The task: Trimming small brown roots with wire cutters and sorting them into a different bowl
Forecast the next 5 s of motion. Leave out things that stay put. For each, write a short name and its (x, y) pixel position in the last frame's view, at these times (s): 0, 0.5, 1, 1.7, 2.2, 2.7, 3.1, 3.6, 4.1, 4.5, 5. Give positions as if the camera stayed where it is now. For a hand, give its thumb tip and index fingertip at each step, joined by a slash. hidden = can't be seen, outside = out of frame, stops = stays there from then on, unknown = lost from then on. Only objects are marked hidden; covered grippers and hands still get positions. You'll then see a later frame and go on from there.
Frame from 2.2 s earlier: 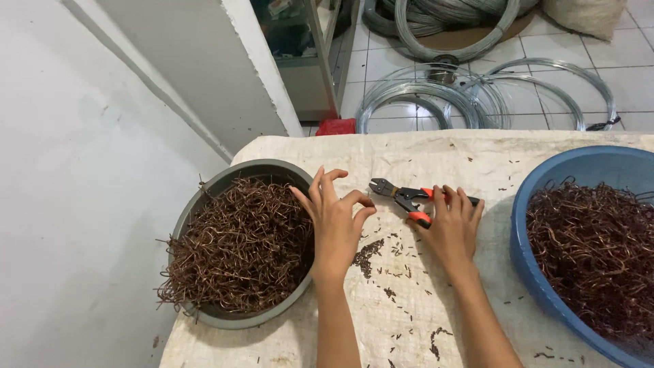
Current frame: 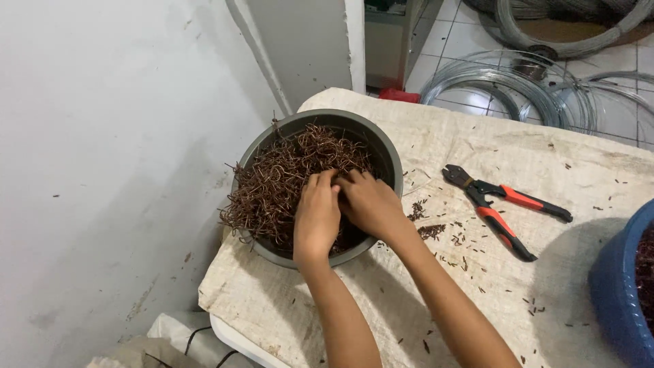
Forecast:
small bent brown root piece: hidden hidden (366, 178) (501, 210) (513, 220) (499, 218) (500, 219) (521, 211) (532, 208) (519, 211) (520, 214)
left hand: (334, 186)/(336, 174) (346, 181)/(347, 171) (359, 180)/(356, 173) (497, 221)/(490, 217) (512, 223)/(503, 218) (496, 219)/(484, 217) (501, 207)/(487, 208) (523, 222)/(514, 214) (530, 221)/(527, 220) (520, 224)/(509, 219) (521, 230)/(514, 225)
right hand: (343, 203)/(341, 188) (347, 209)/(345, 202) (372, 172)/(369, 166) (506, 204)/(503, 198) (519, 225)/(514, 216) (497, 229)/(501, 215) (500, 216)/(503, 217) (530, 207)/(528, 211) (537, 200)/(533, 208) (523, 212)/(522, 215) (528, 210)/(529, 216)

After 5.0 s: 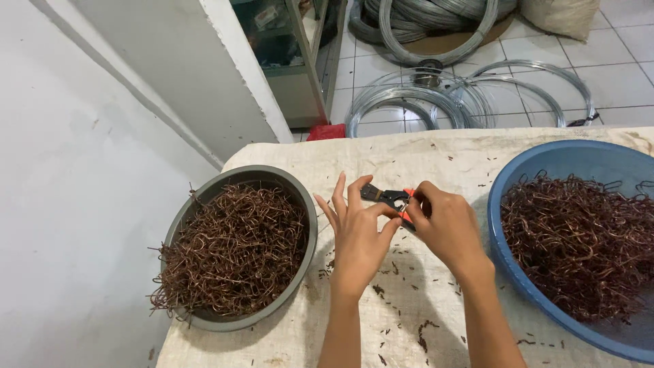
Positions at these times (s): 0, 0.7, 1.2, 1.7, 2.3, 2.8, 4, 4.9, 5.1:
black and orange wire cutters: (400, 202) (400, 202) (402, 201) (392, 195) (398, 187) (402, 188) (394, 191) (398, 188) (423, 185)
small bent brown root piece: (403, 209) (393, 206) (388, 198) (376, 203) (368, 196) (367, 197) (354, 198) stops
left hand: (403, 222)/(398, 220) (391, 214)/(388, 215) (383, 212)/(380, 212) (373, 208)/(372, 213) (363, 206)/(363, 214) (360, 209)/(362, 217) (351, 208)/(351, 212) (351, 204)/(351, 212) (350, 208)/(347, 208)
right hand: (410, 202)/(415, 206) (408, 232)/(425, 191) (414, 210)/(421, 192) (417, 215)/(406, 196) (397, 217)/(404, 217) (402, 217)/(406, 223) (406, 204)/(413, 217) (407, 209)/(406, 204) (417, 206)/(415, 216)

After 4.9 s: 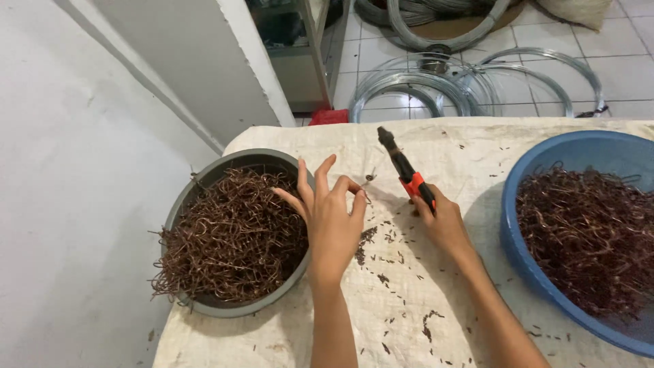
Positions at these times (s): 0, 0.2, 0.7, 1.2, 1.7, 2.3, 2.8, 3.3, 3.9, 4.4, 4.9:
black and orange wire cutters: (409, 176) (434, 173) (414, 179) (409, 188) (414, 185) (412, 182) (413, 185) (401, 192) (401, 188) (400, 199) (400, 199)
small bent brown root piece: (367, 184) (363, 184) (367, 174) (370, 170) (374, 166) (382, 167) (386, 168) (369, 172) (359, 172) (379, 187) (403, 197)
left hand: (361, 192)/(361, 200) (360, 196)/(356, 195) (363, 189)/(361, 191) (368, 181)/(366, 186) (370, 177)/(367, 182) (378, 177)/(376, 181) (384, 179)/(382, 184) (367, 180)/(365, 184) (355, 183)/(351, 186) (390, 196)/(382, 195) (403, 191)/(395, 192)
right hand: (415, 198)/(414, 193) (427, 195)/(423, 205) (408, 198)/(423, 183) (408, 208)/(426, 180) (412, 208)/(436, 178) (413, 207)/(434, 175) (414, 209)/(429, 182) (411, 218)/(413, 203) (418, 204)/(434, 182) (407, 191)/(408, 162) (411, 204)/(406, 205)

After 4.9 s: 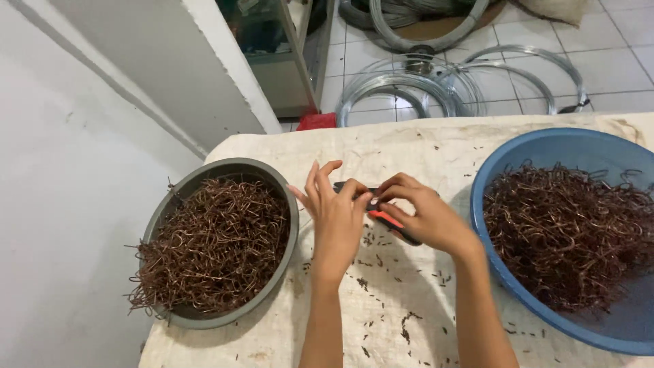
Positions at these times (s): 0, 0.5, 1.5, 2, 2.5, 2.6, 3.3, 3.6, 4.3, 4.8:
small bent brown root piece: hidden hidden hidden hidden hidden hidden (345, 210) (347, 207) (355, 185) (354, 183)
left hand: (372, 195)/(365, 197) (483, 255)/(485, 201) (248, 238)/(250, 219) (236, 237)/(239, 216) (246, 216)/(248, 217) (256, 216)/(255, 218) (347, 199)/(338, 200) (346, 194)/(339, 200) (354, 198)/(353, 197) (354, 199)/(350, 198)
right hand: (380, 208)/(376, 208) (533, 208)/(541, 187) (275, 222)/(273, 215) (274, 219)/(280, 209) (268, 205)/(265, 204) (269, 205)/(265, 203) (350, 219)/(353, 228) (364, 224)/(355, 218) (373, 202)/(368, 193) (367, 206)/(361, 200)

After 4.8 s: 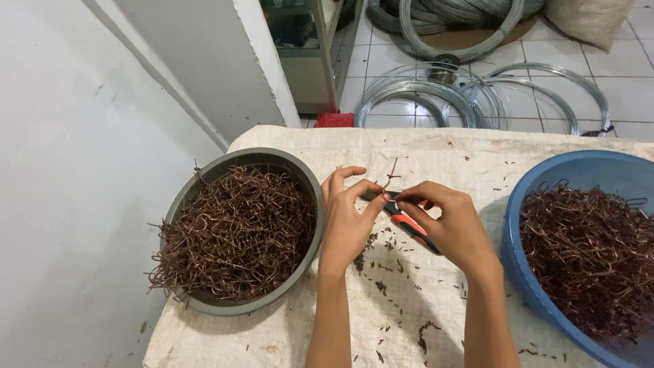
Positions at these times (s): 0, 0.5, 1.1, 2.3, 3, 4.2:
black and orange wire cutters: (401, 208) (401, 204) (401, 200) (407, 191) (419, 200) (415, 200)
small bent brown root piece: (389, 182) (385, 177) (380, 178) (374, 177) (386, 180) (390, 186)
left hand: (388, 198)/(383, 197) (385, 194)/(380, 195) (377, 195)/(377, 196) (371, 191)/(368, 196) (387, 195)/(386, 202) (391, 203)/(390, 208)
right hand: (400, 206)/(394, 200) (411, 239)/(429, 193) (419, 219)/(434, 196) (402, 231)/(408, 232) (420, 224)/(433, 192) (422, 223)/(425, 197)

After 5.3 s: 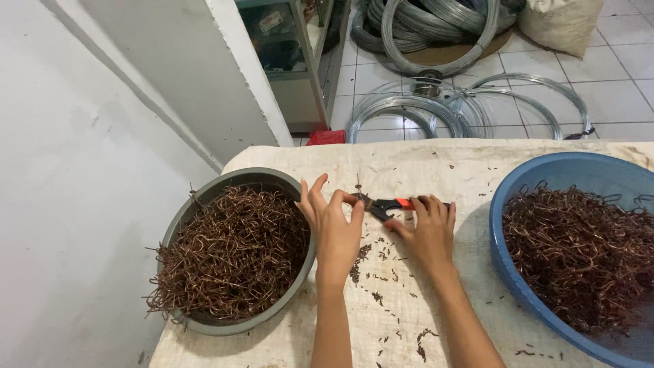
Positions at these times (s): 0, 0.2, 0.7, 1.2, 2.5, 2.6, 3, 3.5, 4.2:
small bent brown root piece: (359, 190) (369, 193) (382, 194) hidden hidden hidden hidden hidden hidden
small bent brown root piece: hidden hidden hidden hidden hidden hidden (272, 231) (323, 220) (365, 218)
left hand: (362, 204)/(357, 207) (375, 208)/(365, 208) (387, 207)/(378, 207) (505, 272)/(509, 235) (249, 239)/(257, 226) (250, 237)/(258, 224) (256, 234)/(263, 234) (303, 214)/(309, 221) (362, 212)/(358, 222)
right hand: (387, 224)/(411, 199) (400, 210)/(403, 202) (392, 210)/(390, 206) (518, 223)/(546, 212) (284, 256)/(278, 242) (279, 245)/(282, 240) (282, 235)/(289, 238) (343, 228)/(346, 243) (375, 234)/(368, 223)

